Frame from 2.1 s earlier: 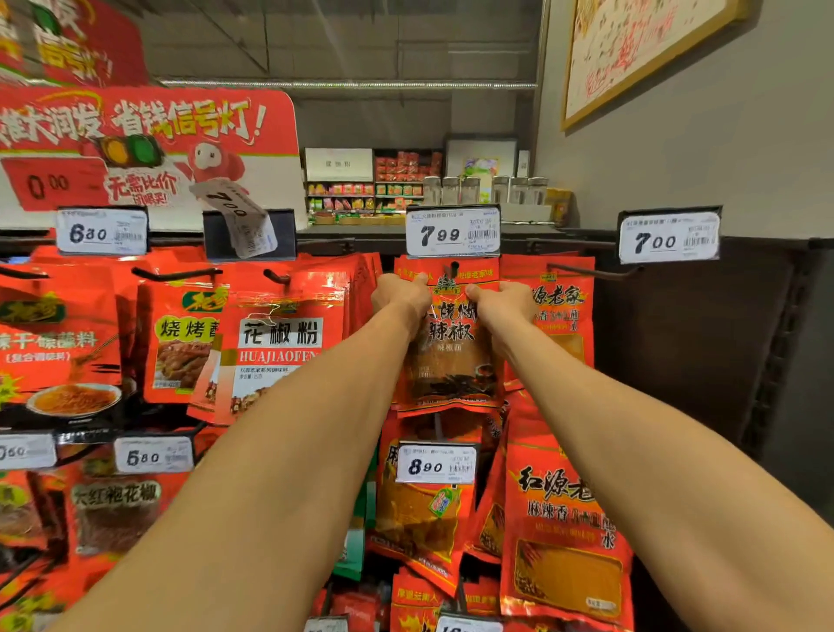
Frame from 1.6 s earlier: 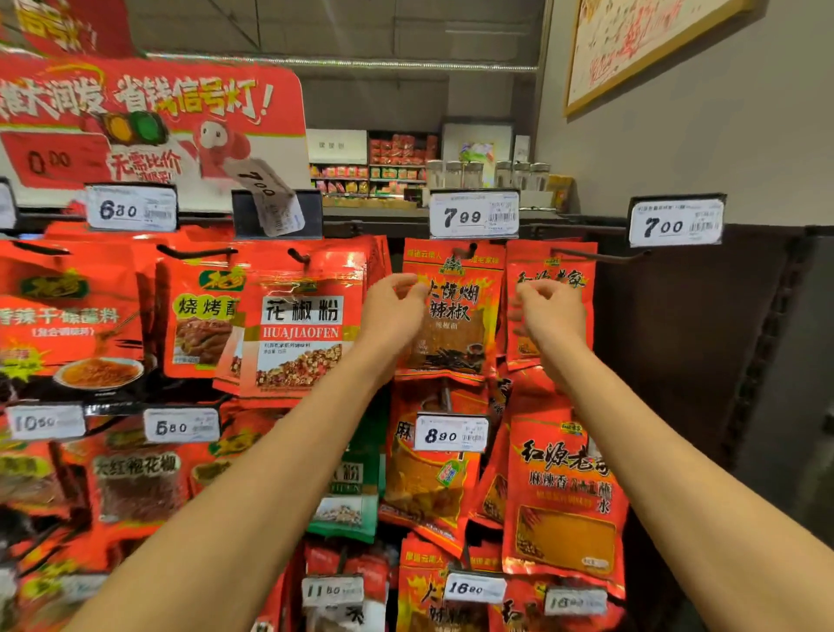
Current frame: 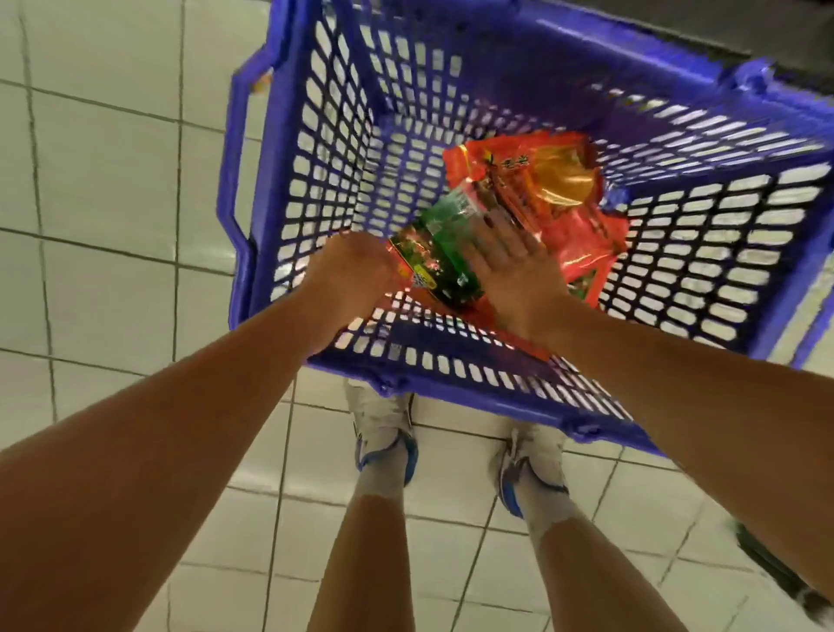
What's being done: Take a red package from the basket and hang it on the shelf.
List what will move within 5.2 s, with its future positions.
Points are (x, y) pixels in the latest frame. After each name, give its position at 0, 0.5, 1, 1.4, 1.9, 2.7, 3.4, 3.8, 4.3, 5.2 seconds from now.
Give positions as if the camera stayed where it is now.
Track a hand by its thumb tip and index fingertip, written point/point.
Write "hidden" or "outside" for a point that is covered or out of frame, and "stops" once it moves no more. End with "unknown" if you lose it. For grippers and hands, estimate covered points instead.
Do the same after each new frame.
red chili flakes packet with flame print: (440, 248) (442, 229) (371, 201) (378, 201) hidden hidden hidden hidden hidden hidden
red Hongyuan Laojia spice packet: (528, 176) (528, 176) (522, 177) (554, 210) hidden hidden hidden hidden hidden hidden
left hand: (385, 274)/(391, 281) (381, 277)/(398, 224) (373, 206)/(366, 189) (382, 206)/(381, 182) unknown
right hand: (506, 294)/(464, 233) (476, 281)/(455, 243) (485, 209)/(473, 160) (527, 216)/(530, 203) unknown

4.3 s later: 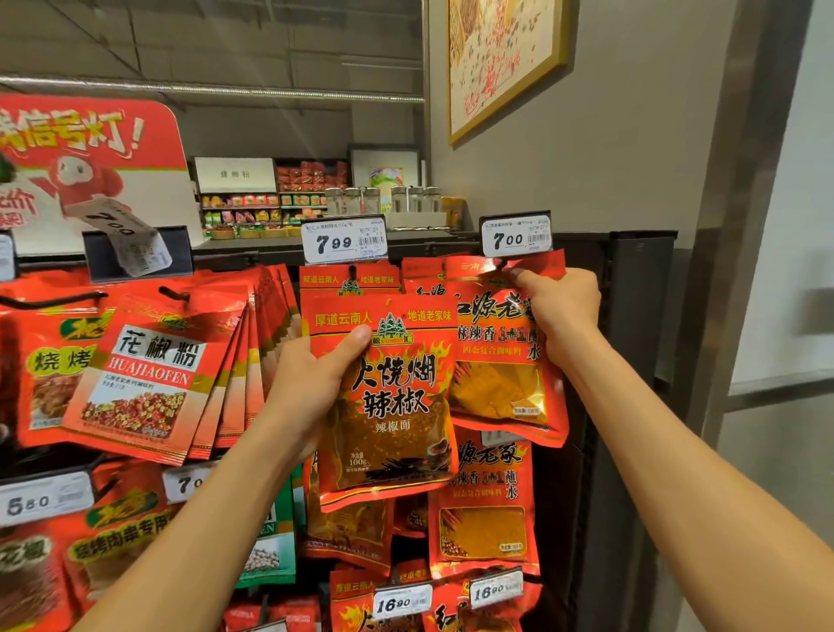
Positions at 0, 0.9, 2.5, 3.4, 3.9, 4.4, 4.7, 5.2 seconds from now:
red chili flakes packet with flame print: (386, 396) (373, 377) (359, 334) hidden hidden hidden hidden hidden
red Hongyuan Laojia spice packet: (506, 348) (460, 320) (467, 317) stops
left hand: (366, 329)/(364, 326) (346, 310)/(350, 311) (331, 282)/(314, 292) outside unknown
right hand: (510, 265)/(517, 277) (482, 300)/(491, 289) (395, 281)/(397, 285) outside outside outside outside outside

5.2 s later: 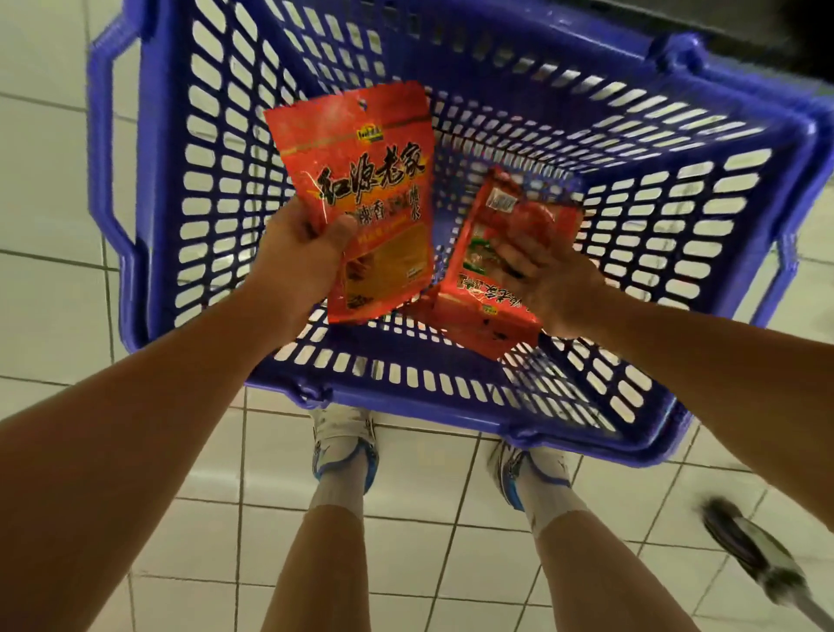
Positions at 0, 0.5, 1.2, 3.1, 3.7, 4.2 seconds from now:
red Hongyuan Laojia spice packet: (365, 202) (348, 194) hidden hidden hidden hidden
red Hongyuan Laojia spice packet: (508, 254) (486, 228) hidden hidden hidden hidden
left hand: (354, 219)/(360, 205) (336, 206)/(345, 188) unknown
right hand: (536, 314)/(484, 257) (485, 261)/(471, 243) unknown

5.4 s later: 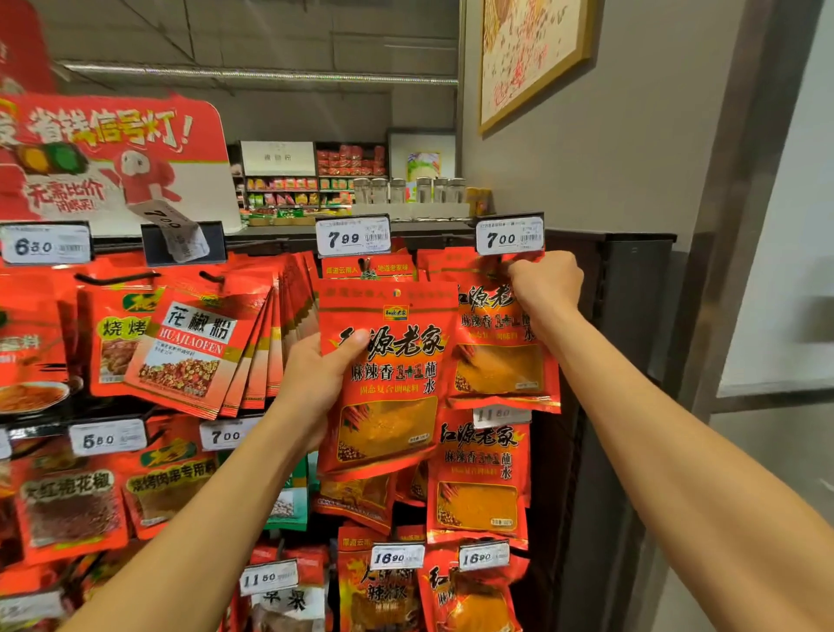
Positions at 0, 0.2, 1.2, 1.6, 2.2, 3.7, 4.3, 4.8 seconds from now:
red Hongyuan Laojia spice packet: (386, 378) (388, 381) (424, 367) (492, 356) (484, 341) hidden hidden hidden
red Hongyuan Laojia spice packet: (495, 331) (492, 336) (478, 309) (455, 257) hidden hidden hidden hidden
left hand: (368, 334)/(373, 331) (367, 337)/(372, 335) (405, 329)/(409, 324) (479, 298)/(478, 300) (468, 276)/(464, 289) outside outside outside
right hand: (508, 260)/(513, 270) (501, 263)/(508, 277) (488, 272)/(499, 276) (519, 279)/(517, 283) (506, 275)/(513, 290) outside outside outside

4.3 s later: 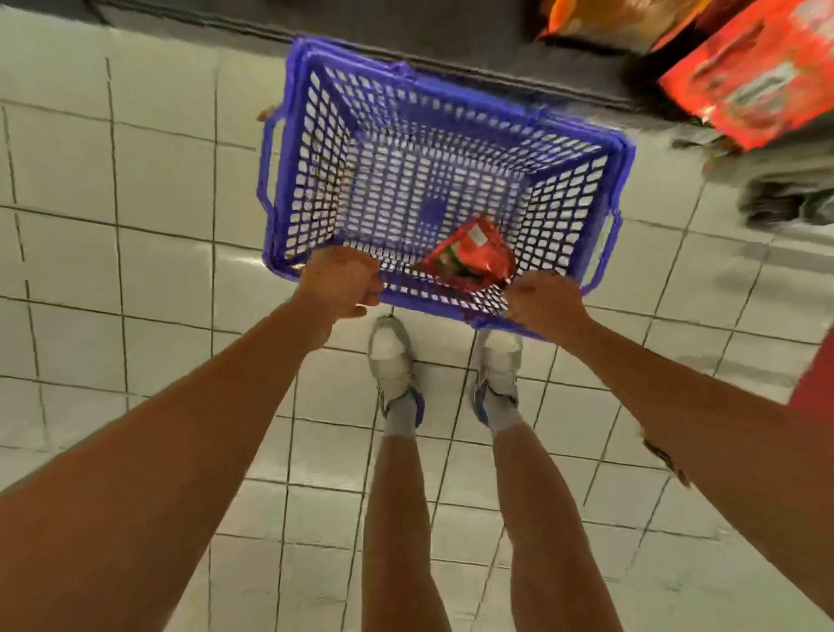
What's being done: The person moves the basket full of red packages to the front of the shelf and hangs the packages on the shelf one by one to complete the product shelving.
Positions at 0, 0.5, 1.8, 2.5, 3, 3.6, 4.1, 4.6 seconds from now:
red Hongyuan Laojia spice packet: (469, 255) (468, 261) (466, 268) (475, 224) (471, 220) hidden hidden hidden
left hand: (369, 268)/(383, 270) (377, 251)/(383, 266) (402, 259)/(414, 263) (454, 241)/(433, 227) (452, 219)/(439, 199) unknown
right hand: (514, 297)/(507, 310) (446, 279)/(453, 289) (485, 282)/(473, 241) (470, 244)/(464, 252) (560, 166)/(524, 175) unknown

